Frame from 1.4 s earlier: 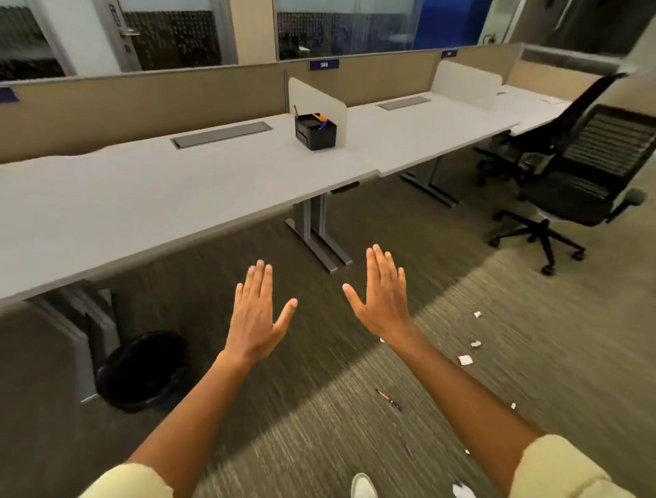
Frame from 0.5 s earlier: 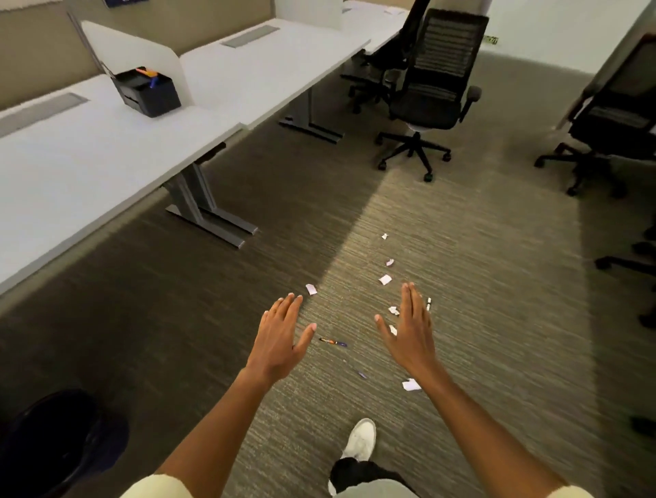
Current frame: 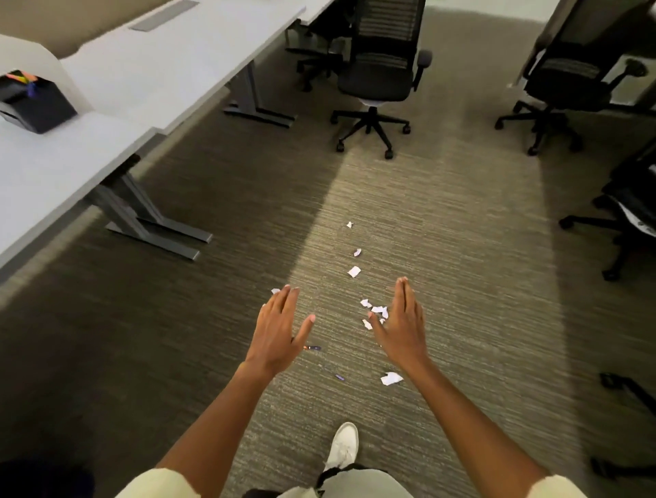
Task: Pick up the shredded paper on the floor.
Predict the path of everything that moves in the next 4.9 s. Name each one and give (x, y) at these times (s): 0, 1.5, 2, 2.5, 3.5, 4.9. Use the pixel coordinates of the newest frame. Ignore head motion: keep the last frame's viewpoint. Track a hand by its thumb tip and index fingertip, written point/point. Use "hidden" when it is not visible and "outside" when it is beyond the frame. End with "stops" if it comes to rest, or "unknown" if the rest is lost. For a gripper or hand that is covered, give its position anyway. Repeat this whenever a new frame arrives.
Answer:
left hand: (312, 316)/(296, 288) (311, 278)/(306, 271) (321, 296)/(317, 290) (302, 303)/(298, 295) (332, 287)/(325, 289) (368, 309)/(370, 299)
right hand: (371, 312)/(402, 280) (383, 308)/(408, 302) (386, 329)/(402, 324) (381, 360)/(395, 358) (381, 327)/(382, 328) (365, 326)/(368, 322)

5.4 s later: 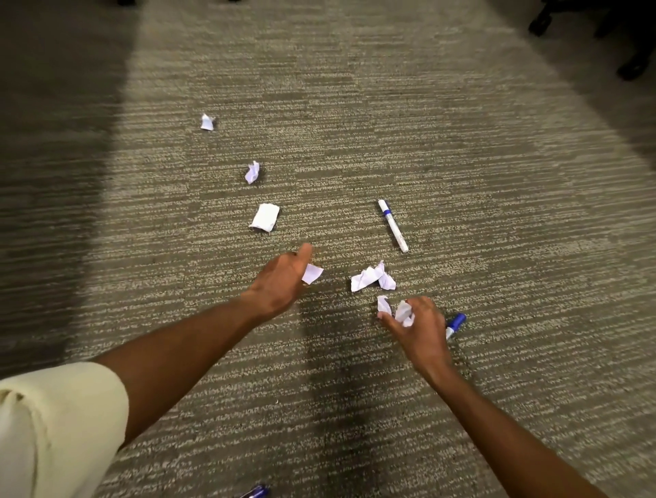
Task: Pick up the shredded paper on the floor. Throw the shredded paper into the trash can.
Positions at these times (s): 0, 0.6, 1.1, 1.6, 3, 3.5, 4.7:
white paper scraps: (403, 313) (386, 315) (637, 185) hidden hidden hidden hidden
left hand: (299, 269)/(308, 264) (313, 285)/(304, 293) (426, 98)/(435, 139) unknown
right hand: (381, 315)/(403, 297) (369, 326)/(377, 323) (527, 146)/(487, 211) unknown

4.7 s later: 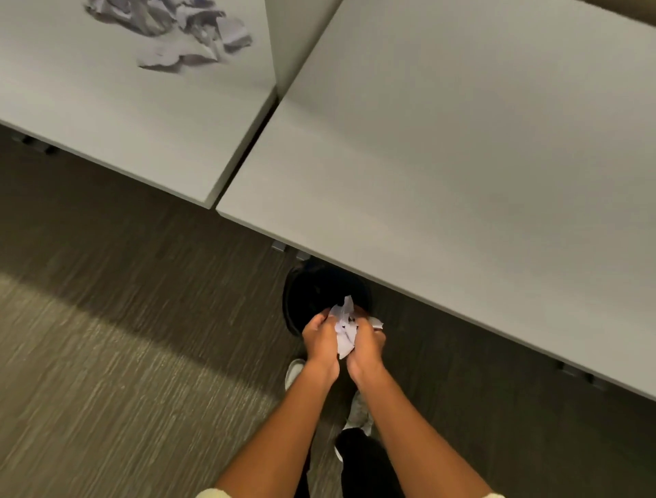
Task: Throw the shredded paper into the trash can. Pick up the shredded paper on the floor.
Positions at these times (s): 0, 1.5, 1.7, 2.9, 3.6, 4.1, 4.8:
white paper scraps: (345, 328) hidden (346, 302) hidden hidden hidden hidden
left hand: (335, 321)/(338, 314) (350, 288)/(352, 292) (388, 317)/(385, 317) outside outside outside outside
right hand: (351, 321)/(351, 316) (382, 321)/(381, 312) (412, 337)/(410, 334) outside outside outside outside

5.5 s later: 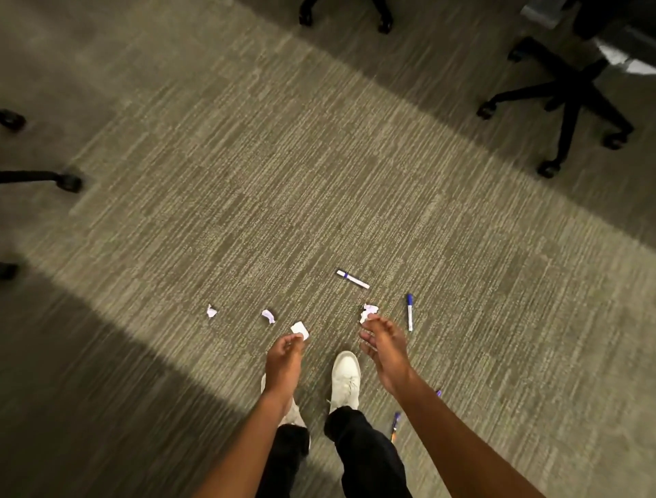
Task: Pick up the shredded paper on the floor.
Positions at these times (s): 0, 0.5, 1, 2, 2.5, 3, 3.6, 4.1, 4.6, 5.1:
crumpled white paper scraps: (299, 330) (299, 330) (368, 311) (324, 283) (290, 290) (270, 319) (295, 303) (300, 328) (352, 366) (389, 483)
left hand: (299, 336)/(305, 341) (312, 319)/(311, 320) (311, 331)/(299, 322) (280, 293)/(285, 288) (232, 279)/(231, 274) (220, 309)/(211, 292) (255, 303)/(259, 305) (280, 306)/(290, 300) (329, 328)/(343, 325) (369, 429)/(388, 467)
right hand: (368, 323)/(367, 319) (359, 305)/(359, 301) (356, 310)/(365, 300) (317, 290)/(316, 284) (282, 302)/(280, 289) (272, 324)/(261, 312) (288, 308)/(287, 301) (313, 319)/(311, 313) (385, 355)/(380, 344) outside/(440, 493)

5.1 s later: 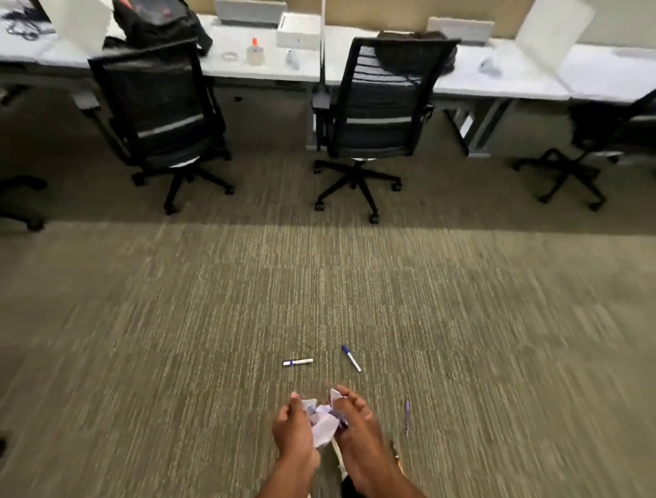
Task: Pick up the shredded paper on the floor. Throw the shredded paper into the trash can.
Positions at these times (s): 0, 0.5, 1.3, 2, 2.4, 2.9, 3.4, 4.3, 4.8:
crumpled white paper scraps: (324, 420) (467, 472) outside outside outside outside outside hidden hidden
left hand: (296, 396)/(311, 405) (457, 429)/(463, 452) outside outside outside outside outside outside outside
right hand: (329, 402)/(330, 395) (478, 465)/(480, 454) outside outside outside outside outside outside outside

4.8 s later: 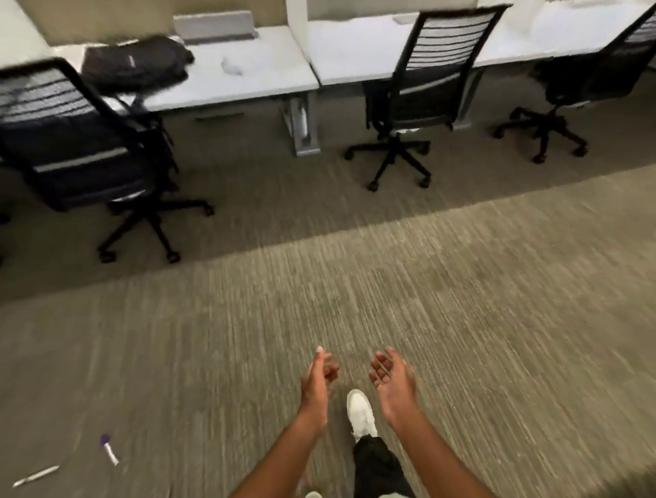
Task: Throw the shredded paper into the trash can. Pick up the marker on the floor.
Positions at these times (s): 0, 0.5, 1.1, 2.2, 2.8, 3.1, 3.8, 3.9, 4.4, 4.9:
white marker with blue band: (36, 475) (36, 475) (36, 475) (36, 475) (36, 475) (36, 475) (36, 475) (36, 475) (31, 473) outside
white marker with blue cap: (110, 450) (110, 450) (110, 450) (110, 450) (110, 450) (110, 450) (110, 450) (110, 450) (97, 449) (0, 439)
left hand: (324, 351)/(339, 358) (227, 313)/(246, 309) (61, 398)/(89, 385) outside outside outside (17, 476)/(20, 480) (26, 471)/(30, 478) (37, 465)/(37, 475) outside
right hand: (385, 354)/(384, 352) (287, 279)/(286, 280) (102, 356)/(102, 360) outside outside outside (83, 456)/(93, 452) (91, 455)/(102, 448) (96, 452)/(89, 447) outside

